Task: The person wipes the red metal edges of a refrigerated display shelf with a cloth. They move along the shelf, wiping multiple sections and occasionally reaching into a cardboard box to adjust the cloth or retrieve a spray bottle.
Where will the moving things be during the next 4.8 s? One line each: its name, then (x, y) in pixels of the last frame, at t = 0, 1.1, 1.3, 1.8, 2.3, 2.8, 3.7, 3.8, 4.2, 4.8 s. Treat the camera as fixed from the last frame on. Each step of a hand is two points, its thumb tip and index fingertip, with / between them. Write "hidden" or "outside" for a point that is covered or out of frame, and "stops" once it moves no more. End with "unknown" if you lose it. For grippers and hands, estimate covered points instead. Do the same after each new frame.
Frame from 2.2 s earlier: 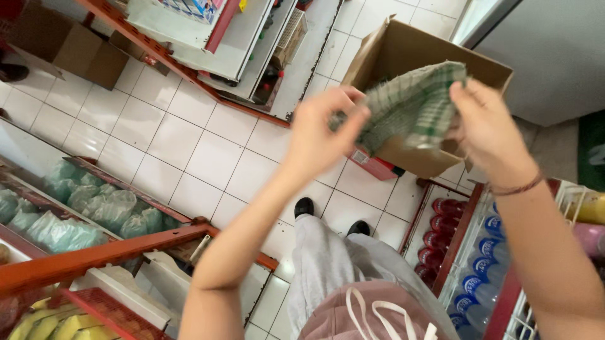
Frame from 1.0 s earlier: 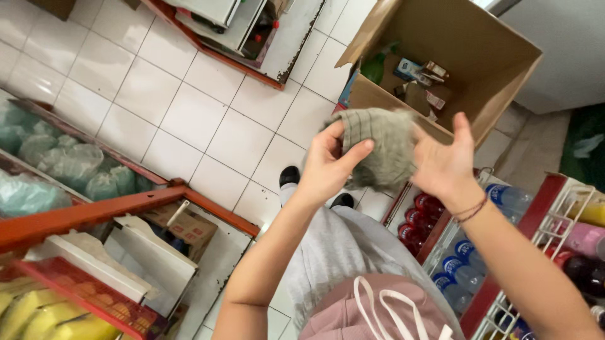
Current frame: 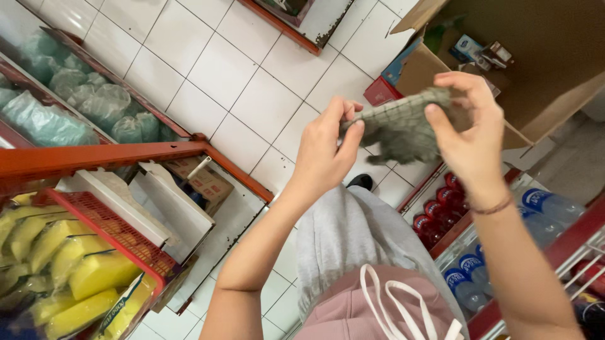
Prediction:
green checked cloth: (406, 125) (436, 131) (471, 121) (589, 38) outside outside hidden hidden hidden hidden
left hand: (360, 121)/(348, 119) (404, 142)/(395, 140) (425, 121)/(420, 121) (576, 12)/outside outside outside unknown
right hand: (430, 109)/(440, 88) (461, 133)/(436, 116) (514, 116)/(473, 101) outside outside outside unknown

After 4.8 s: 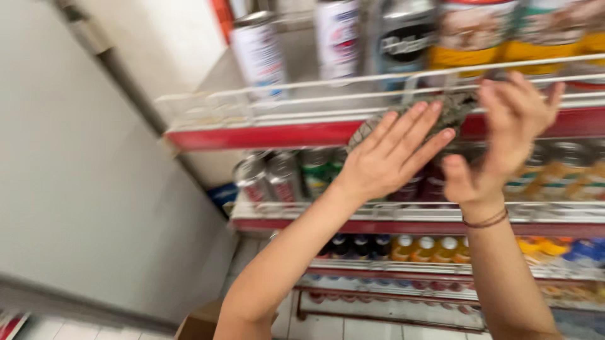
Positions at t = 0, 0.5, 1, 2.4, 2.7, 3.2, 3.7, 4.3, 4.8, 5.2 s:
green checked cloth: (444, 111) outside outside (217, 137) (193, 135) (279, 143) (299, 165) (243, 153) (424, 133) outside
left hand: (417, 148)/(449, 124) outside outside (222, 156)/(213, 131) (205, 161)/(194, 135) (291, 157)/(291, 143) (291, 165)/(290, 143) (251, 168)/(244, 141) (464, 153)/(458, 124) outside
right hand: (451, 157)/(485, 87) outside outside (336, 188)/(343, 180) (340, 149)/(343, 130) (368, 161)/(367, 158) (371, 156)/(368, 157) (342, 150)/(344, 142) (483, 174)/(488, 162) outside

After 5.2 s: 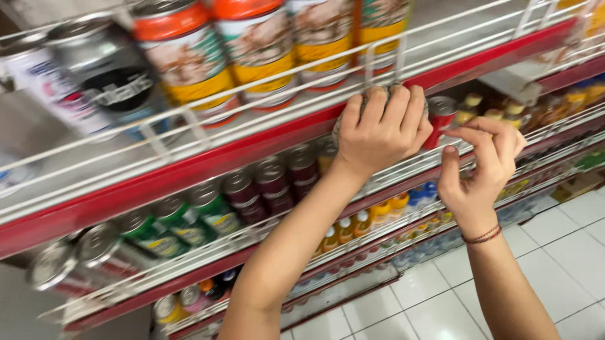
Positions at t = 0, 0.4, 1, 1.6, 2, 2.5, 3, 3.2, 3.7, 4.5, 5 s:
green checked cloth: (378, 100) (498, 50) outside outside outside outside outside outside hidden outside outside
left hand: (421, 107)/(411, 84) (547, 56)/(541, 35) outside outside unknown
right hand: (447, 146)/(452, 137) (565, 103)/(569, 93) outside outside outside outside outside (16, 18)/outside outside outside outside

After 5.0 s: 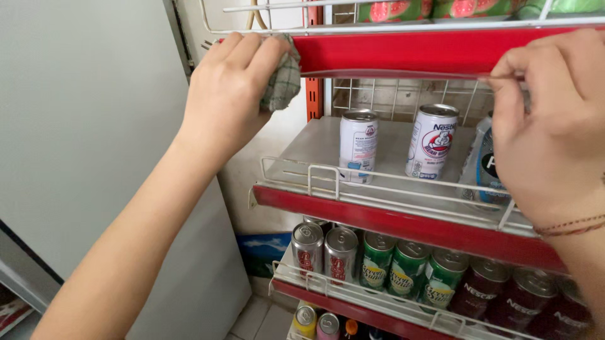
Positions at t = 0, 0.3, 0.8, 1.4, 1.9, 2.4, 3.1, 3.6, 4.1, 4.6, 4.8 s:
green checked cloth: (280, 76) (436, 93) (270, 75) outside outside hidden hidden hidden outside outside outside
left hand: (267, 91)/(279, 57) (412, 99)/(466, 45) (269, 90)/(276, 42) outside unknown
right hand: (516, 99)/(513, 102) (508, 100)/(508, 99) (484, 82)/(506, 83) outside unknown

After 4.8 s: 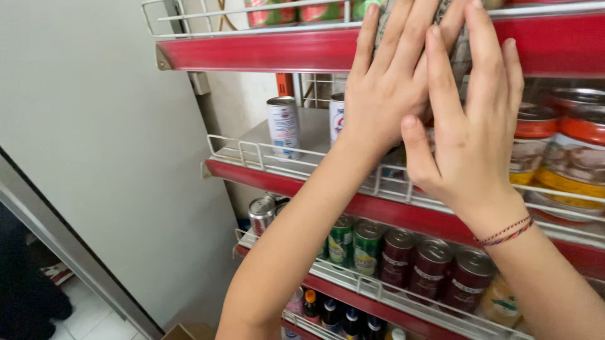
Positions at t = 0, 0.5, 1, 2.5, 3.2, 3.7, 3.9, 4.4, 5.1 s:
green checked cloth: (423, 33) (225, 50) (230, 73) (304, 297) (258, 267) (373, 327) outside outside outside
left hand: (439, 52)/outside (239, 60)/(207, 22) (231, 88)/(230, 59) (307, 320)/(309, 309) (270, 277)/(255, 267) outside/(388, 338) outside outside outside
right hand: (405, 114)/(432, 36) (245, 120)/(241, 58) (258, 115)/(257, 64) (349, 322)/(342, 300) (350, 336)/(347, 306) outside outside outside outside

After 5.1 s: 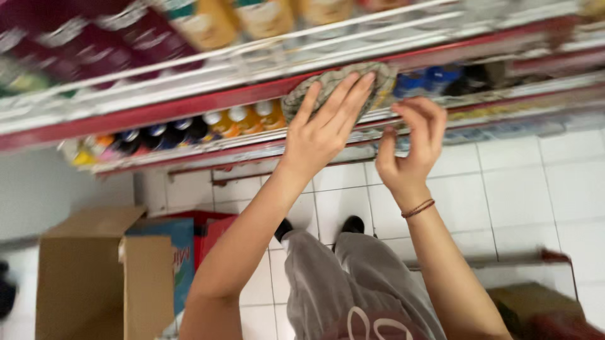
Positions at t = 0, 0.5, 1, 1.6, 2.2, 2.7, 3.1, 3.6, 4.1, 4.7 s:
green checked cloth: (340, 89) (144, 131) (9, 154) outside outside (15, 156) (23, 160) (267, 106) (453, 67) outside
left hand: (342, 108)/(358, 86) (167, 146)/(162, 122) (32, 170)/(30, 152) (12, 184)/outside outside (39, 177)/(22, 155) (48, 163)/(17, 146) (293, 104)/(287, 90) (491, 59)/(528, 31) outside
right hand: (393, 128)/(396, 108) (190, 154)/(167, 148) (62, 166)/(18, 135) (82, 179)/(54, 143) (102, 169)/(80, 151) (101, 173)/(75, 153) (104, 177)/(57, 167) (325, 167)/(306, 154) (502, 173)/(500, 152) (523, 185)/(534, 160)

